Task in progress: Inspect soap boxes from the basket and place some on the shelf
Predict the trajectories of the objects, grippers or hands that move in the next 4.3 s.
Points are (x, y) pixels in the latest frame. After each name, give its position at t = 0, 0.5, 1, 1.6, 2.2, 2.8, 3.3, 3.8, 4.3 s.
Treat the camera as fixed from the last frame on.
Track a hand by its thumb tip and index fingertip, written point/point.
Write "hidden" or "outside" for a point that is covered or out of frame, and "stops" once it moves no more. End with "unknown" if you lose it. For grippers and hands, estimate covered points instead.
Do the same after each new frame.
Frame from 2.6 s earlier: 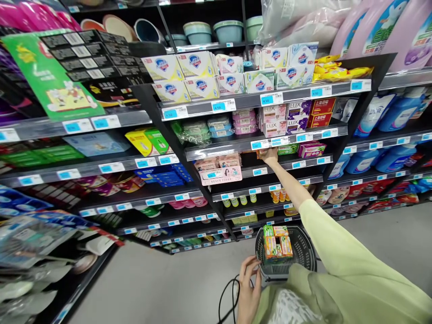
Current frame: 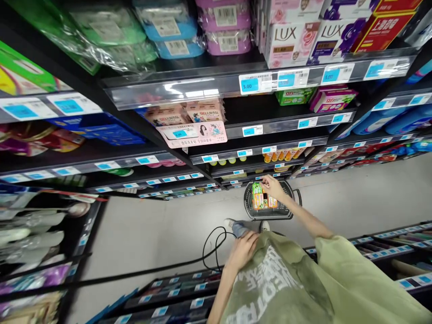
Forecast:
orange and white soap box: (258, 201) (258, 201) (258, 201) (259, 216) (289, 188) (294, 193) (291, 190) (288, 196) (284, 199)
left hand: (255, 240)/(262, 236) (239, 242)/(246, 239) (233, 238)/(241, 233) (263, 229)/(256, 215) (297, 240)/(275, 197) (297, 235)/(285, 210) (292, 231)/(283, 209) (291, 247)/(279, 220) (288, 258)/(276, 231)
right hand: (260, 184)/(260, 180) (253, 200)/(263, 198) (254, 205)/(262, 201) (265, 232)/(260, 216) (310, 239)/(336, 198) (322, 245)/(340, 204) (318, 235)/(336, 199) (318, 250)/(333, 207) (312, 253)/(326, 210)

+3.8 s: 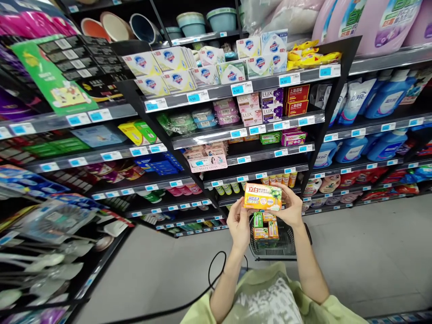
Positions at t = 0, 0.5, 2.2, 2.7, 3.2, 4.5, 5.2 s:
orange and white soap box: (263, 197) (259, 199) (278, 205) (278, 203) (280, 201) (257, 202) (251, 208)
left hand: (244, 206)/(244, 198) (239, 209)/(238, 201) (271, 222)/(258, 195) (271, 219)/(255, 198) (272, 217)/(259, 195) (245, 201)/(247, 197) (260, 212)/(263, 202)

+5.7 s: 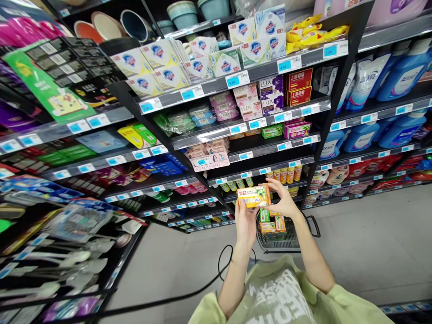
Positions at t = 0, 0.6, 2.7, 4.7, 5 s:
orange and white soap box: (253, 197) (244, 205) hidden hidden hidden
orange and white soap box: hidden hidden (254, 202) (257, 197) (247, 213)
left hand: (242, 197)/(244, 192) (240, 205)/(233, 201) (221, 208)/(227, 208) (253, 232)/(251, 224) (258, 224)/(259, 217)
right hand: (261, 207)/(265, 179) (251, 210)/(242, 197) unknown

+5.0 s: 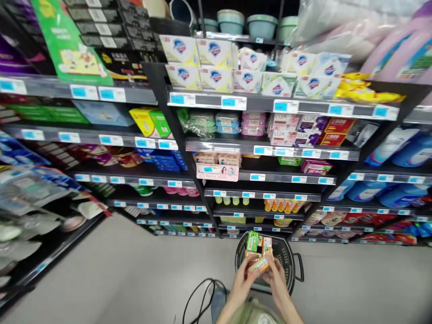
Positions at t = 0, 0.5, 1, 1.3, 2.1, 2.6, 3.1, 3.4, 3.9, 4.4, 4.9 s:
orange and white soap box: (259, 265) (279, 259) (298, 278) (326, 314) outside outside (284, 305) (284, 290) (275, 275) (270, 291) (288, 312)
left hand: (257, 269)/(257, 256) (248, 240)/(242, 227) (250, 239)/(243, 220) (273, 278)/(247, 225) (256, 305)/(240, 246) (254, 309)/(239, 245) (259, 276)/(242, 239) (263, 281)/(250, 236) (243, 261)/(231, 234) (232, 253)/(228, 236) (251, 290)/(229, 236)
right hand: (267, 258)/(266, 259) (269, 248)/(271, 224) (264, 271)/(277, 230) (280, 284)/(284, 228) (275, 288)/(286, 235) (278, 290)/(290, 240) (253, 291)/(249, 250) (247, 277)/(254, 228) (260, 252)/(259, 226) (257, 291)/(257, 237) (275, 287)/(262, 230)

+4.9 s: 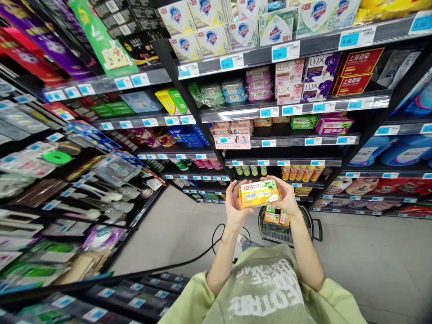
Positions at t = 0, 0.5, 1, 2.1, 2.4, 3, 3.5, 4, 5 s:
orange and white soap box: (259, 193) (260, 193) (260, 192) (258, 198) (262, 203) (260, 201) (264, 192) (267, 193) (268, 192)
left hand: (252, 210)/(237, 180) (247, 209)/(237, 181) (246, 207)/(236, 181) (253, 216)/(237, 190) (266, 220)/(253, 195) (262, 216)/(254, 195) (262, 210)/(250, 185) (257, 209)/(243, 185) (257, 205)/(245, 186)
right hand: (271, 210)/(265, 177) (268, 212)/(268, 179) (267, 209)/(269, 178) (263, 207)/(262, 186) (261, 212)/(256, 192) (261, 209)/(255, 193) (259, 205)/(271, 180) (285, 208)/(276, 181) (286, 205)/(281, 182)

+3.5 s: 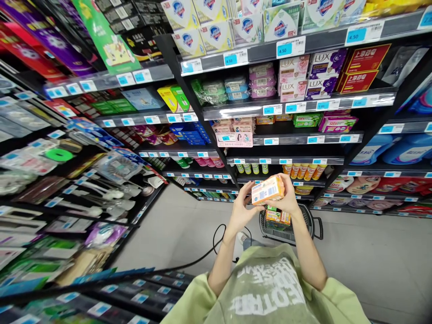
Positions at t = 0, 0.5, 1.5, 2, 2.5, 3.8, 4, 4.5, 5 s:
orange and white soap box: (267, 190) (270, 190) (271, 189) (269, 196) (269, 192) (278, 194) (274, 194) (272, 197) (274, 200)
left hand: (265, 207)/(253, 182) (261, 206)/(246, 182) (260, 202)/(248, 183) (257, 215)/(243, 191) (251, 200)/(247, 186) (265, 211)/(251, 185) (259, 212)/(245, 185) (261, 217)/(242, 186) (262, 222)/(246, 194)
right hand: (263, 202)/(274, 177) (289, 205)/(279, 179) (290, 203)/(284, 180) (281, 218)/(282, 186) (273, 214)/(286, 184) (288, 215)/(276, 183) (293, 217)/(281, 182) (291, 223)/(282, 184) (284, 224)/(283, 186)

